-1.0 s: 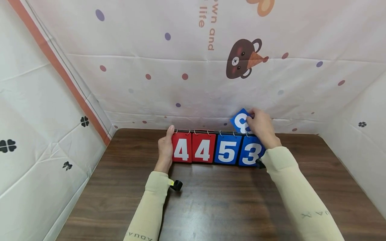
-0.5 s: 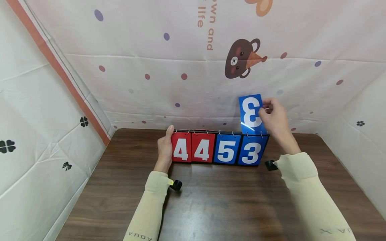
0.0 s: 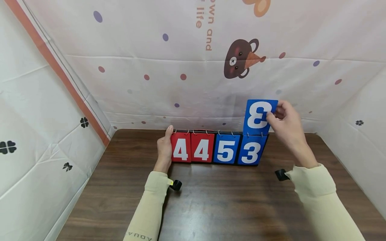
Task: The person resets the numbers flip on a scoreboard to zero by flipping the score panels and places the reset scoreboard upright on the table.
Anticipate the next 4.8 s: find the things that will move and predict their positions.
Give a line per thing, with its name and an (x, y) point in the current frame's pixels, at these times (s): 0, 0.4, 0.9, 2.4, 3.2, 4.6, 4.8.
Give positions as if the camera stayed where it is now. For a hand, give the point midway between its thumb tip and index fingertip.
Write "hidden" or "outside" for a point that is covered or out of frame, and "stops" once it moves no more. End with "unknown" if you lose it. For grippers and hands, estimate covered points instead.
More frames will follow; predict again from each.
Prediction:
blue score card with 2 (3 on reverse): (259, 116) (263, 122) (266, 126) (253, 145) (251, 147) (248, 147) (248, 147)
right hand: (273, 108) (273, 115) (274, 121) (259, 159) (254, 163) (248, 153) (245, 145)

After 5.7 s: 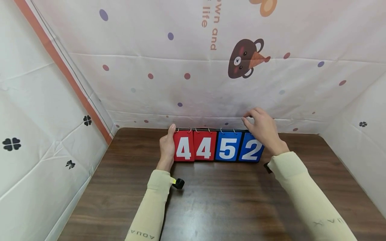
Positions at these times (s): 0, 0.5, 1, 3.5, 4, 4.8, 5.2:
blue score card with 1 (2 on reverse): hidden hidden hidden (242, 125) (241, 124) (245, 117) (252, 114)
right hand: (246, 118) (242, 115) (241, 119) (247, 124) (248, 123) (252, 111) (260, 104)

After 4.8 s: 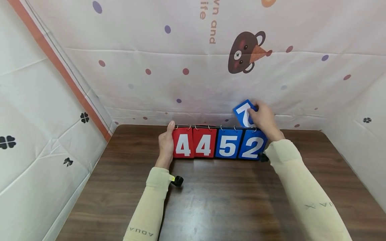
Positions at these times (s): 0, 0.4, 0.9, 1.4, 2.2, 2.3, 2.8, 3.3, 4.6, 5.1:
blue score card with 1 (2 on reverse): (245, 114) (252, 110) (260, 109) (267, 112) (266, 136) (262, 138) (258, 141) (259, 144) (255, 146) (255, 146)
right hand: (252, 108) (261, 101) (271, 99) (277, 105) (270, 141) (267, 146) (260, 156) (260, 160) (255, 164) (254, 164)

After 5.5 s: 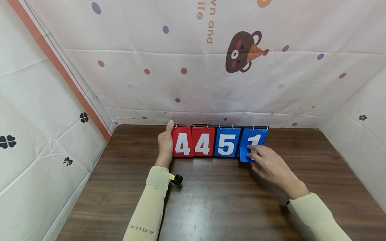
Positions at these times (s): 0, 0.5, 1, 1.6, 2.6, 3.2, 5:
right hand: (252, 163) (252, 162) (251, 162) (246, 147) (245, 111) (245, 118) (248, 126)

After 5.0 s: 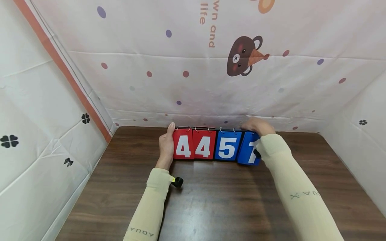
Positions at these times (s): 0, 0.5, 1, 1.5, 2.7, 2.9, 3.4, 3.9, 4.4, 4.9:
blue score card with 0 (1 on reverse): hidden (243, 125) (243, 123) (241, 122) (262, 111) (263, 112) (268, 121) (273, 136) (258, 146) (255, 149)
right hand: (248, 129) (251, 127) (253, 121) (253, 119) (278, 99) (280, 101) (282, 114) (281, 134) (263, 156) (257, 162)

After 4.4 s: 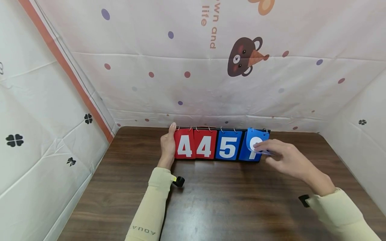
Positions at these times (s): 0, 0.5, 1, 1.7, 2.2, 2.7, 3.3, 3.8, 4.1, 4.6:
blue score card with 0 (1 on reverse): (258, 142) (256, 146) (254, 147) (252, 147) (252, 147) (252, 146) (245, 144) stops
right hand: (264, 155) (257, 161) (253, 165) (251, 164) (251, 163) (250, 163) (231, 144) (226, 114) (224, 109) (224, 122)

